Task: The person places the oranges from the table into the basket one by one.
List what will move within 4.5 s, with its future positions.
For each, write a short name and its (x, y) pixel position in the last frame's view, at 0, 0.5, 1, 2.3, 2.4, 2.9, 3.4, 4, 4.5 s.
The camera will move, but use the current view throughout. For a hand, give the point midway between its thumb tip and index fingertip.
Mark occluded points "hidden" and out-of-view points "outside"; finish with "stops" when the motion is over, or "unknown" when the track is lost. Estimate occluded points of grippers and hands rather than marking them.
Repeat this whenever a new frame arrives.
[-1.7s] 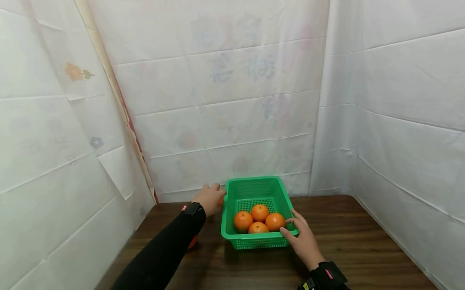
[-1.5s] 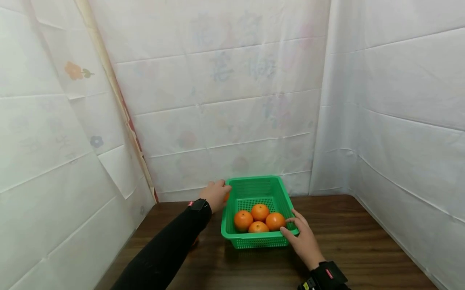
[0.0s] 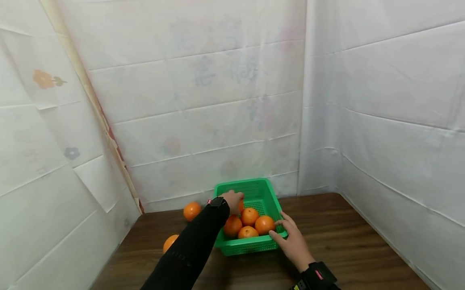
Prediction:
round orange: (238, 206) (236, 211) hidden (234, 215) stops
left hand: (236, 208) (234, 210) (235, 212) (233, 215) (232, 213) (228, 215) (222, 233) stops

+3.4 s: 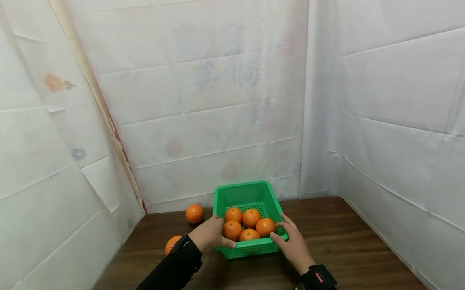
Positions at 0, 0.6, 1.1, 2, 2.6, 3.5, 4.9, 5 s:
round orange: (175, 246) (175, 246) (175, 246) (175, 246) (175, 246) (179, 244) (186, 243) (186, 244)
left hand: (224, 234) (222, 234) (221, 233) (216, 232) (173, 228) (180, 246) (186, 243) (189, 245)

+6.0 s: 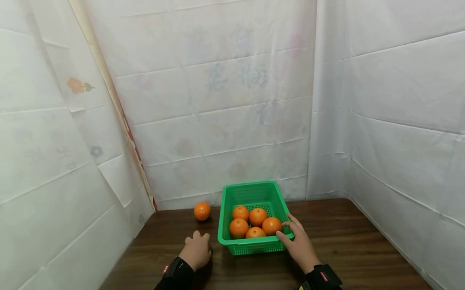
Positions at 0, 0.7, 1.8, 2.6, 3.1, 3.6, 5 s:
round orange: hidden hidden (201, 227) (215, 198) (233, 191) (248, 187) (253, 200)
left hand: (203, 247) (203, 248) (201, 230) (214, 199) (234, 192) (249, 191) (252, 201)

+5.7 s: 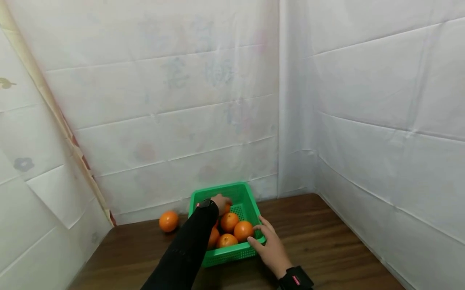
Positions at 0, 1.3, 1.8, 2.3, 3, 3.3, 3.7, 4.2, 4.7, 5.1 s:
left hand: (222, 203) (224, 209) (218, 215) (202, 227) (195, 238) (194, 240) (189, 238) (178, 233) (170, 220) (171, 216)

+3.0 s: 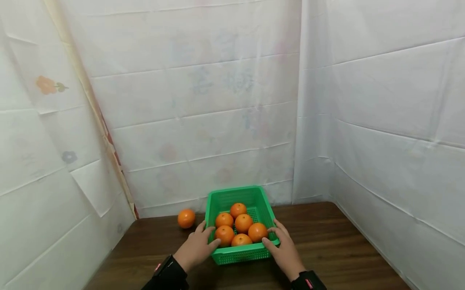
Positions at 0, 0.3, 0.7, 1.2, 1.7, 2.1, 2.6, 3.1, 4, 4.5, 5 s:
round orange: (186, 218) (186, 218) (186, 218) (186, 218) (187, 217) (188, 214) (188, 218) (188, 222) (191, 235) (193, 244) (195, 246)
left hand: (211, 235) (210, 236) (206, 234) (195, 229) (188, 216) (189, 214) (188, 218) (189, 224) (198, 243) (192, 248) (202, 253)

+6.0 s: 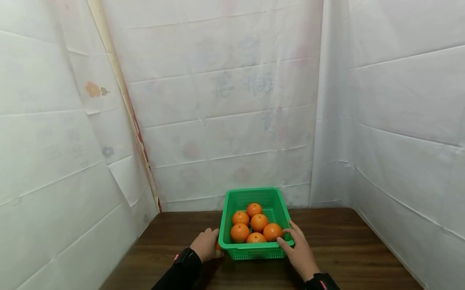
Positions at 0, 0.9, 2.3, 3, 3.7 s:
round orange: (215, 244) (213, 206) (259, 193) (267, 202) (269, 211)
left hand: (216, 248) (214, 208) (258, 194) (265, 202) (266, 209)

